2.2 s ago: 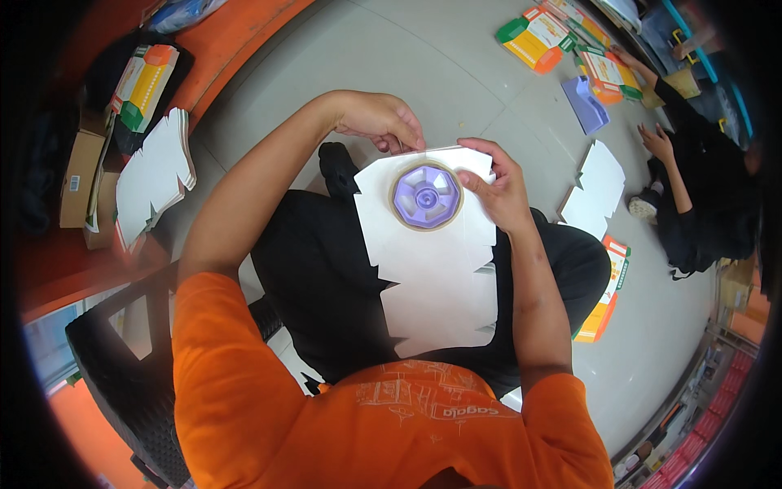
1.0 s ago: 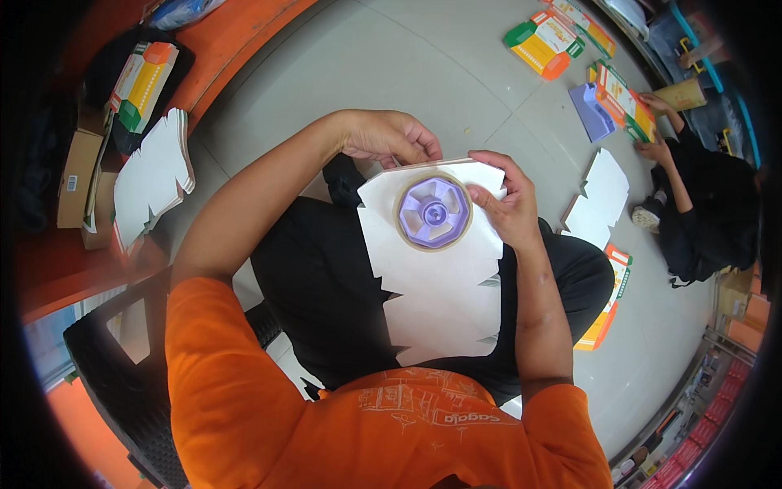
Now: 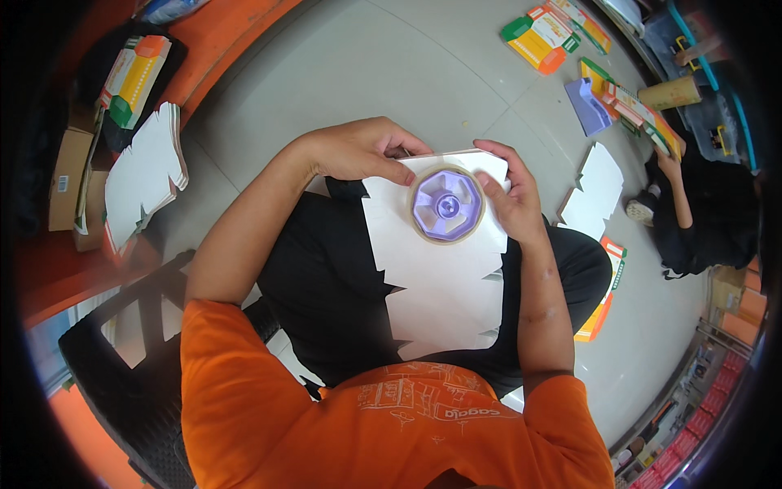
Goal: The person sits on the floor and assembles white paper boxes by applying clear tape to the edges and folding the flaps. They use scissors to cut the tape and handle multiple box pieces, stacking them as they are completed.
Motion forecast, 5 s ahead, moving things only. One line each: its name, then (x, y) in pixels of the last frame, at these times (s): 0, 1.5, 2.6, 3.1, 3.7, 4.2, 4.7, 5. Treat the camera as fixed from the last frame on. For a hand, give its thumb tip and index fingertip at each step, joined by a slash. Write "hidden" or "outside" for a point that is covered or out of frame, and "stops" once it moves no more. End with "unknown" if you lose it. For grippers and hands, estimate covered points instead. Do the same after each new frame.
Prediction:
clear tape roll with purple core: (446, 204) (459, 184) (446, 235) (413, 231) stops
black-handled scissors: hidden hidden (509, 174) (509, 174) (493, 168) (493, 167) (498, 158) (574, 163)
left hand: (413, 185)/(433, 167) (411, 180)/(429, 163) (442, 167)/(424, 166) (439, 157)/(427, 160) (436, 156)/(422, 162) (440, 157)/(425, 164) (436, 158)/(423, 160) (445, 159)/(435, 157)
right hand: (475, 177)/(484, 142) (489, 155)/(490, 178) (438, 233)/(463, 246) (469, 248)/(474, 244) (504, 173)/(500, 162) (501, 166)/(497, 154) (507, 173)/(511, 159) (587, 182)/(578, 196)

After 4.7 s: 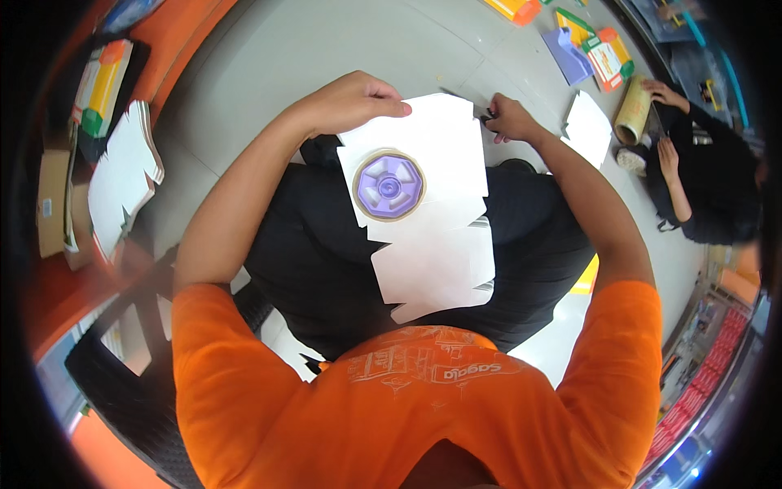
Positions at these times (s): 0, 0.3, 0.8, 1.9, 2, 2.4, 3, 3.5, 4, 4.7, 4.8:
clear tape roll with purple core: (389, 186) (389, 186) (389, 186) (389, 186) (389, 186) (389, 186) (389, 186) (401, 183) (418, 195) (476, 203) (506, 193)
black-handled scissors: (479, 110) (554, 107) (486, 139) (467, 131) (471, 133) (541, 103) (490, 111) stops
right hand: (489, 125)/(493, 110) (572, 126)/(564, 142) (502, 146)/(540, 174) (479, 149)/(536, 158) (491, 152)/(542, 160) (550, 119)/(561, 130) (478, 129)/(493, 112) (388, 226)/(406, 202) (406, 232)/(423, 213) (518, 205)/(484, 196) (552, 203)/(515, 192)

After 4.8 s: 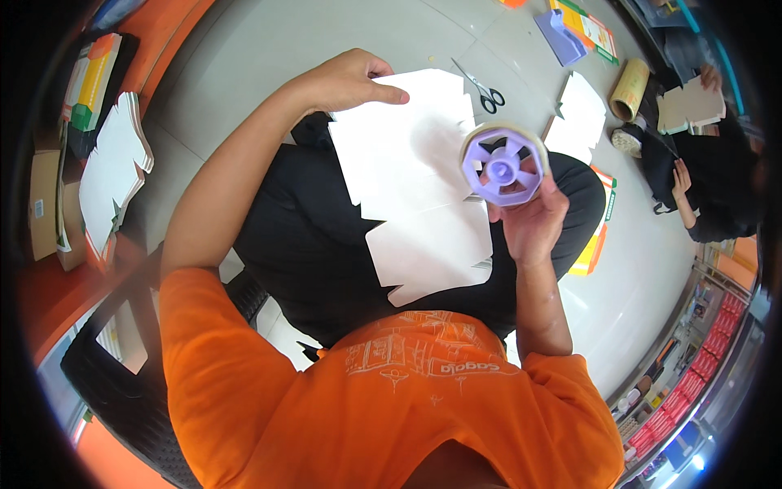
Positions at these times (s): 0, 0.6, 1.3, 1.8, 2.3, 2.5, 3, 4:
stack of white paper box blanks: (415, 191) (417, 191) (410, 194) (431, 213) (407, 196) (405, 187) (404, 155) (349, 30)
clear tape roll with purple core: (503, 165) (531, 154) (534, 187) (479, 207) (465, 207) (463, 209) (510, 167) (550, 86)
left hand: (404, 99)/(388, 91) (405, 84)/(389, 89) (400, 68)/(380, 82) (429, 159)/(433, 134) (376, 96)/(351, 91) (375, 96)/(366, 96) (403, 71)/(399, 76) (278, 6)/(277, 9)
right hand: (551, 173)/(512, 164) (557, 172)/(531, 142) (548, 216)/(534, 189) (494, 239)/(483, 204) (477, 238)/(473, 211) (477, 238)/(472, 207) (519, 200)/(511, 170) (563, 114)/(556, 93)

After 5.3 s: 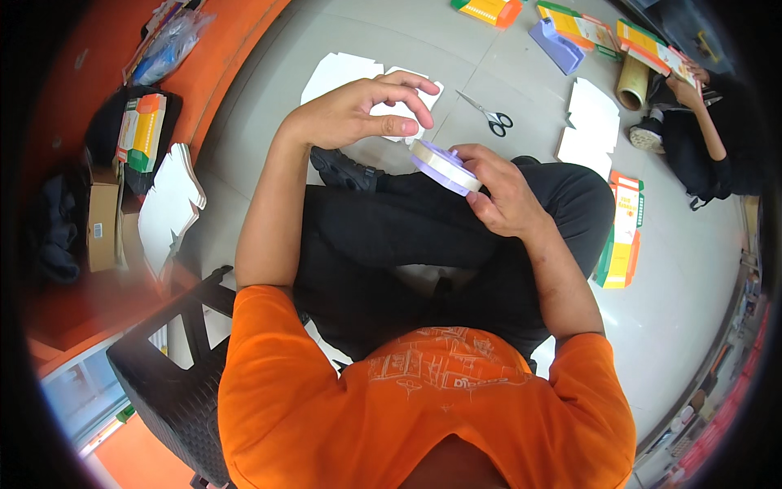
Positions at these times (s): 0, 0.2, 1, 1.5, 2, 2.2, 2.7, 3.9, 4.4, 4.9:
clear tape roll with purple core: (445, 167) (444, 170) (447, 169) (451, 163) (450, 159) (439, 150) (397, 102) (362, 111) (368, 109) (370, 109)
black-handled scissors: (487, 115) (487, 115) (487, 115) (487, 115) (487, 115) (487, 115) (487, 115) (477, 110) (424, 84) (391, 89)
left hand: (416, 133)/(422, 126) (416, 135)/(419, 133) (391, 121)/(393, 121) (393, 113)/(395, 117) (395, 115)/(391, 109) (388, 96)/(386, 84) (342, 69)/(341, 66) (356, 81)/(354, 78) stops
right hand: (471, 196)/(465, 174) (470, 197)/(462, 176) (472, 197)/(463, 174) (474, 191)/(469, 170) (472, 188)/(469, 168) (459, 181)/(460, 162) (405, 124)/(407, 108) (487, 122)/(494, 111) (443, 101)/(447, 79) (420, 97)/(416, 79)

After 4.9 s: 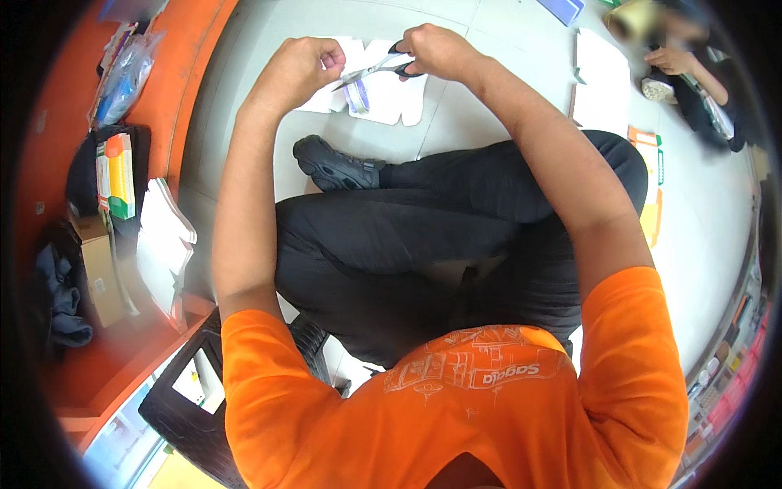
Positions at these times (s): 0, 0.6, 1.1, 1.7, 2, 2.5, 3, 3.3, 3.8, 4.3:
clear tape roll with purple core: (356, 95) (306, 129) (306, 129) (306, 129) (306, 129) (306, 129) (306, 129) (306, 129) (306, 129) (320, 130)
black-handled scissors: (376, 67) (365, 70) (372, 60) (374, 56) (371, 59) (372, 62) (370, 62) (366, 61) (371, 56) (369, 40)
small piece of clear tape: hidden (211, 84) (181, 98) (177, 96) (187, 101) (183, 101) (187, 105) (186, 106) hidden hidden
left hand: (336, 65)/(335, 61) (199, 76)/(199, 77) (178, 95)/(177, 95) (171, 97)/(171, 96) (180, 99)/(181, 99) (181, 101)/(175, 102) (187, 105)/(179, 103) (194, 113)/(176, 102) (266, 140)/(260, 140) (313, 134)/(305, 130)
right hand: (410, 70)/(402, 51) (401, 80)/(402, 66) (407, 74)/(408, 60) (411, 70)/(407, 58) (404, 76)/(404, 63) (404, 78)/(405, 63) (404, 76)/(403, 65) (398, 79)/(402, 64) (401, 72)/(403, 59) (382, 67)/(399, 63)

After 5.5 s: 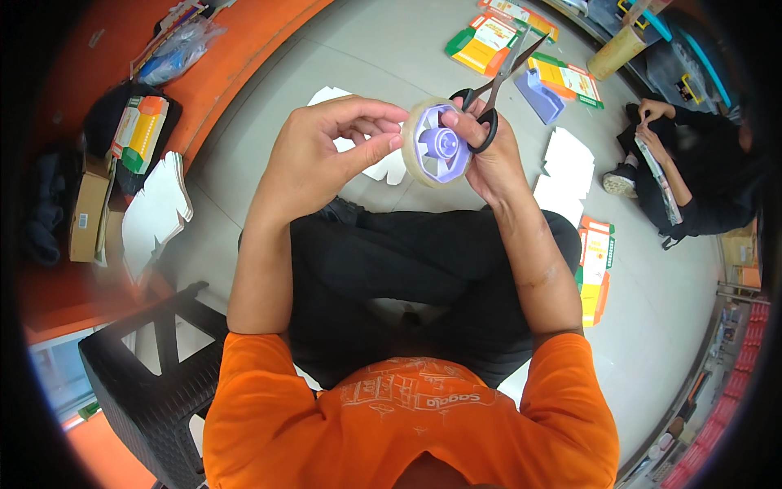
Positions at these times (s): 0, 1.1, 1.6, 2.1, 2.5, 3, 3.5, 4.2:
clear tape roll with purple core: (437, 143) (462, 166) (458, 168) (451, 171) (446, 166) (397, 188) (352, 180) (307, 109)
black-handled scissors: (496, 83) (494, 96) (489, 98) (477, 100) (473, 99) (409, 153) (402, 135) (345, 86)
left hand: (395, 144)/(398, 119) (420, 173)/(424, 154) (418, 168)/(414, 160) (409, 182)/(407, 170) (414, 184)/(411, 149) (361, 171)/(355, 168) (327, 135)/(318, 129) (278, 29)/(256, 35)
right hand: (448, 111)/(452, 107) (454, 127)/(455, 123) (448, 133)/(451, 126) (439, 136)/(442, 130) (440, 133)/(440, 131) (399, 173)/(395, 180) (405, 169)/(429, 155) (318, 130)/(351, 100)

